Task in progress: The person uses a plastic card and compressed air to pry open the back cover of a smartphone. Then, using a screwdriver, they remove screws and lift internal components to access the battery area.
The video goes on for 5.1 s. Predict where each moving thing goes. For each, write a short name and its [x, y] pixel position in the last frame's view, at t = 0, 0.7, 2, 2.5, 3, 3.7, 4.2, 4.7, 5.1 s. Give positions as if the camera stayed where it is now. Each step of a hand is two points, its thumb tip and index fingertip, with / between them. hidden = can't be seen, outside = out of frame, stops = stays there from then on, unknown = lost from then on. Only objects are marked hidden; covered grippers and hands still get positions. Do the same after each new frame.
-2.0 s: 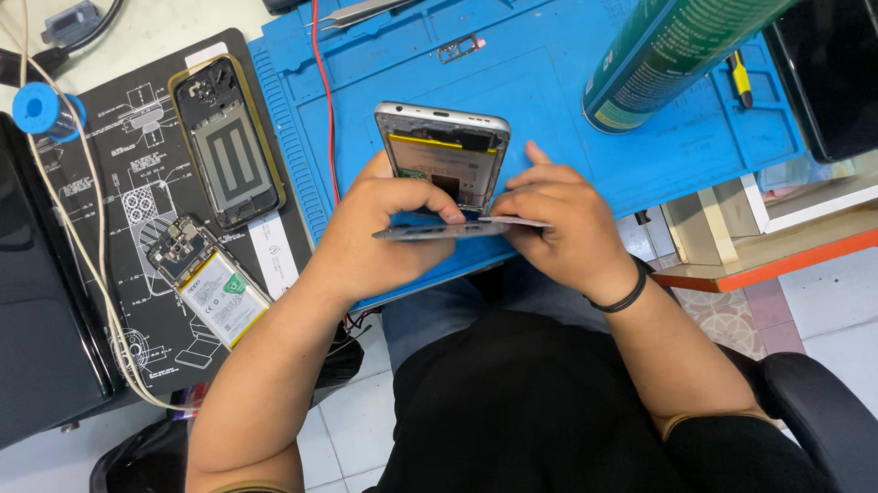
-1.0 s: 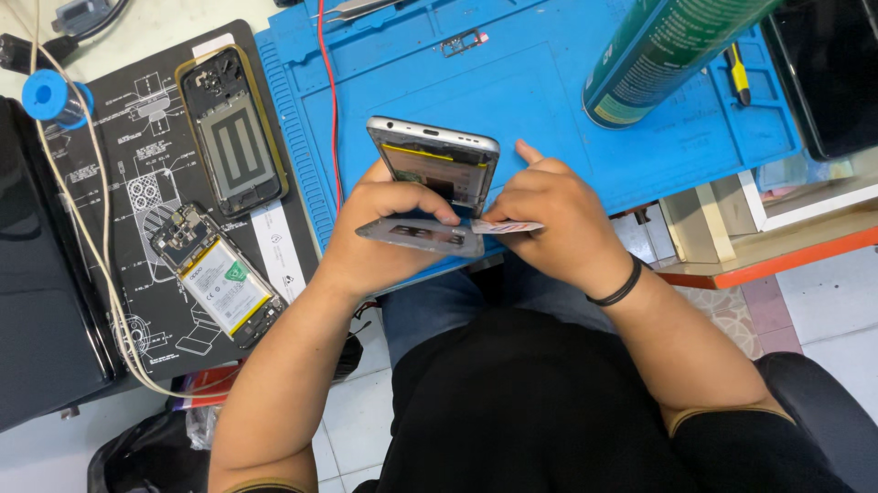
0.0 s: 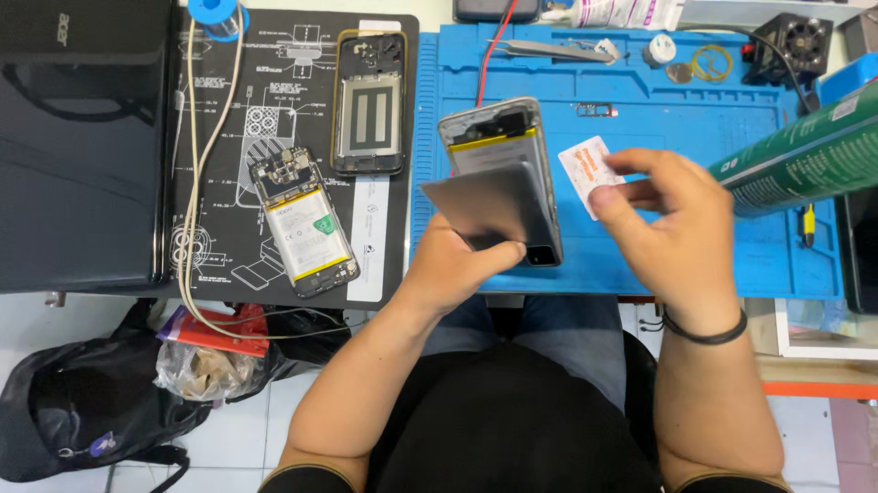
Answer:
silver smartphone with exposed battery: [501, 164] [620, 150] hidden hidden hidden [570, 300] [624, 332] [604, 321] [524, 334]
gray phone back cover: [494, 212] [483, 356] hidden hidden hidden [288, 92] stops
white plastic card with orange logo: [593, 175] hidden hidden hidden hidden [578, 157] stops
green spray can: [809, 157] [809, 157] [809, 157] [809, 157] [809, 157] [809, 157] outside outside outside
left hand: [518, 253]/[520, 235] [484, 368]/[504, 343] unknown
right hand: [590, 199]/[610, 168] [638, 179]/[624, 153] unknown

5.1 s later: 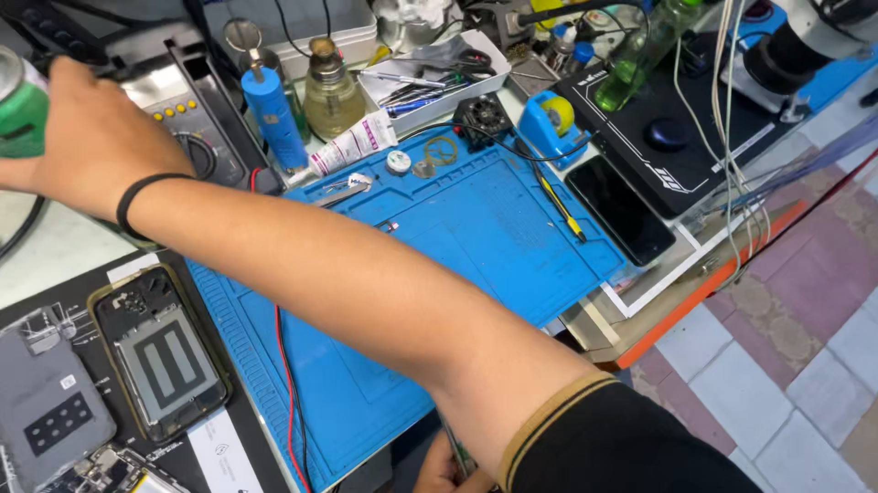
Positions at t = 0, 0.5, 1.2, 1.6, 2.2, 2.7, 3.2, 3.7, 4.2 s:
silver smartphone with exposed battery: [460, 452] [344, 419] [401, 288] [458, 277] [512, 309] [503, 314] [474, 295] [484, 290] [489, 293]
white plastic card with orange logo: [392, 285] [392, 280] [504, 239] [568, 200] stops
green spray can: [19, 107] [67, 147] [126, 198] stops
left hand: [501, 457]/[484, 402] [360, 399]/[325, 354] [412, 307]/[384, 266] [473, 303]/[446, 263] [472, 371]/[507, 317] [565, 406]/[535, 359] [452, 365]/[393, 305] [463, 351]/[408, 287] [461, 358]/[414, 301]
right hand: outside/[51, 74] [384, 285]/[386, 256] [491, 230]/[502, 210] [557, 289]/[539, 281] [570, 289]/[551, 256] [501, 366]/[516, 270] [510, 314]/[443, 261] [480, 328]/[469, 298] [480, 340]/[473, 309]

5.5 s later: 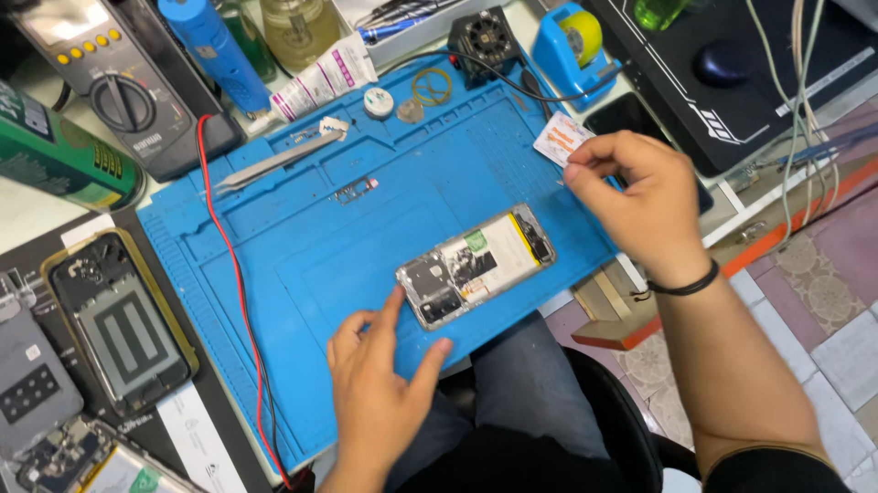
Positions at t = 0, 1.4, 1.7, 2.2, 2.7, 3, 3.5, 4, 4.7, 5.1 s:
dark precision screwdriver: hidden hidden hidden hidden [413, 93] outside [542, 104] [546, 139] [550, 190] [509, 171]
left hand: [445, 348]/[396, 294] [459, 372]/[401, 315] [452, 374]/[401, 321] unknown
right hand: [572, 169]/[575, 160] outside [442, 25]/[419, 29] outside [432, 95]/[433, 87] [406, 2]/outside [543, 87]/[570, 29] [405, 194]/[367, 171] [553, 170]/[573, 144] [513, 168]/[526, 158]

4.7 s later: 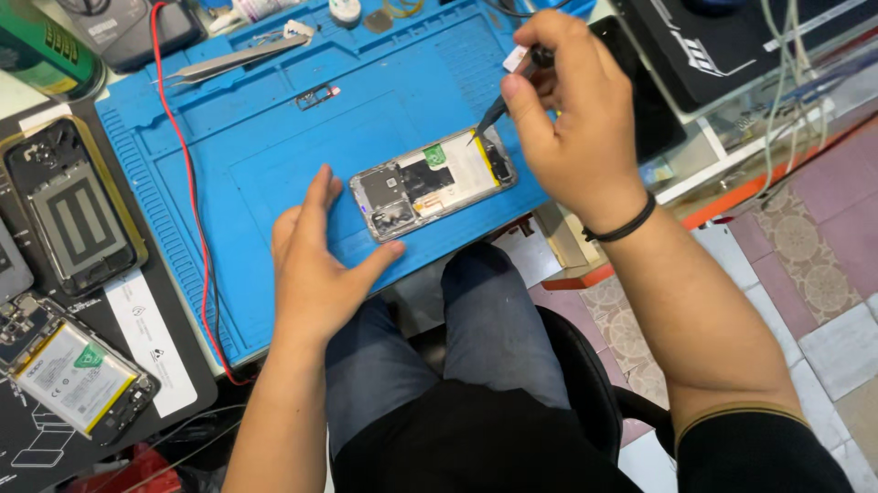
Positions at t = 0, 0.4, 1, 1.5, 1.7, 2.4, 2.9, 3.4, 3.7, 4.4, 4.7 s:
dark precision screwdriver: [508, 96] [474, 85] [417, 141] [400, 149] [400, 150] [399, 154] [422, 107] [398, 109] [394, 117] hidden hidden
left hand: [398, 250]/[323, 170] [411, 250]/[361, 182] [433, 236]/[397, 192] [432, 237]/[398, 190] [432, 237]/[398, 191] [430, 237]/[399, 193] [371, 205]/[335, 169] [330, 167]/[320, 152] [297, 138]/[283, 140] [393, 245]/[291, 165] [402, 250]/[306, 173]
right hand: [512, 75]/[529, 41] [479, 82]/[491, 70] [426, 133]/[432, 120] [409, 140]/[417, 127] [411, 154]/[432, 132] [403, 134]/[392, 113] [426, 121]/[417, 96] [398, 113]/[395, 95] [399, 118]/[399, 102] [383, 167]/[390, 150] [358, 183]/[336, 164]

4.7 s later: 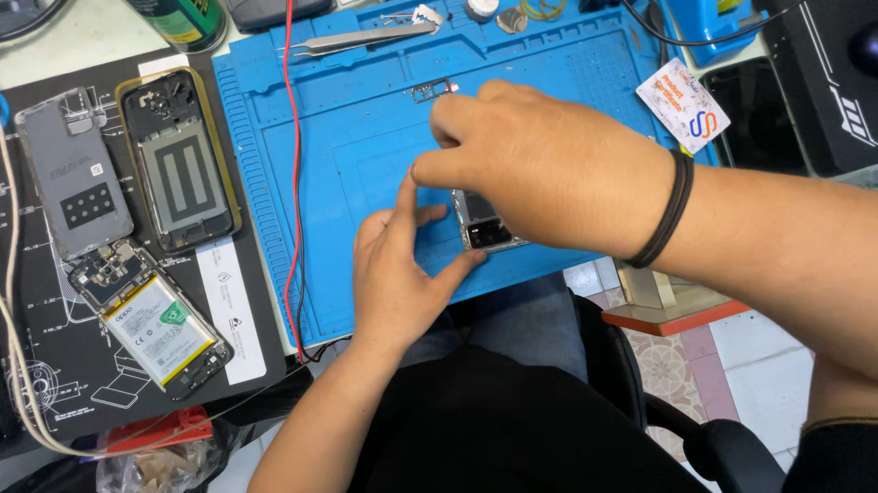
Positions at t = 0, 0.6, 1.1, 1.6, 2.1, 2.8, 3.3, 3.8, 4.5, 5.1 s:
dark precision screwdriver: hidden [485, 176] [509, 143] [491, 159] [473, 174] [502, 136] [555, 176] hidden hidden [562, 179]
left hand: [480, 261]/[405, 167] [471, 234]/[441, 183] [371, 151]/[360, 145] [385, 163]/[363, 149] [484, 256]/[401, 146] [445, 192]/[437, 182] [381, 151]/[348, 132] [504, 263]/[481, 205] [502, 267]/[478, 210] [485, 238]/[466, 194]
right hand: [470, 195]/[450, 170] [495, 181]/[483, 157] [509, 147]/[512, 132] [471, 167]/[465, 151] [471, 174]/[450, 142] [501, 150]/[504, 124] [557, 181]/[561, 166] [528, 188]/[541, 173] [520, 200]/[515, 171] [559, 194]/[550, 173]

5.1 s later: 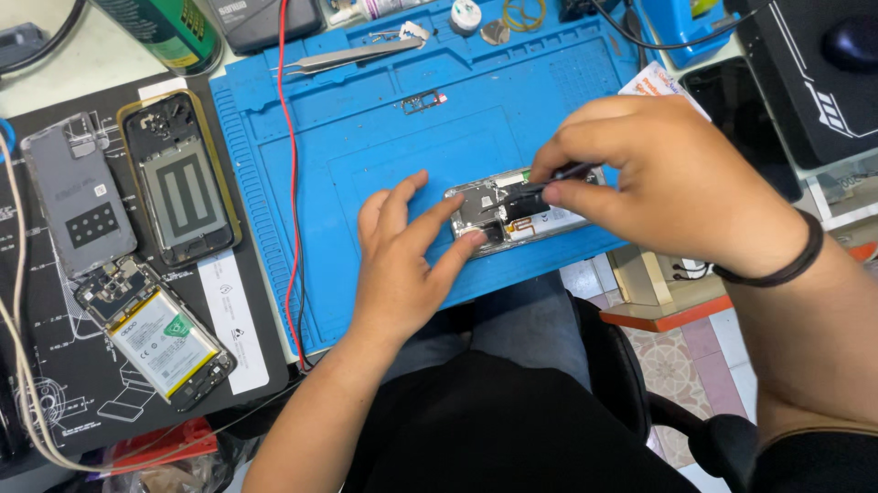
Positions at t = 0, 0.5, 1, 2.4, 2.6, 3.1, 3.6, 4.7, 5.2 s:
dark precision screwdriver: [549, 181] [562, 164] [548, 214] hidden hidden hidden [526, 189] [539, 173] [525, 183]
left hand: [479, 242]/[459, 199] [373, 164]/[362, 156] [445, 261]/[405, 198] [484, 289]/[419, 193] [484, 288]/[418, 192] [481, 285]/[421, 193] [446, 238]/[442, 228] [350, 153]/[338, 128] [479, 269]/[439, 182]
right hand: [547, 195]/[537, 175] [555, 179]/[555, 154] [537, 221]/[545, 206] [472, 228]/[445, 194] [468, 227]/[434, 193] [474, 217]/[475, 193] [535, 201]/[531, 182] [535, 170]/[545, 157] [507, 193]/[517, 180]

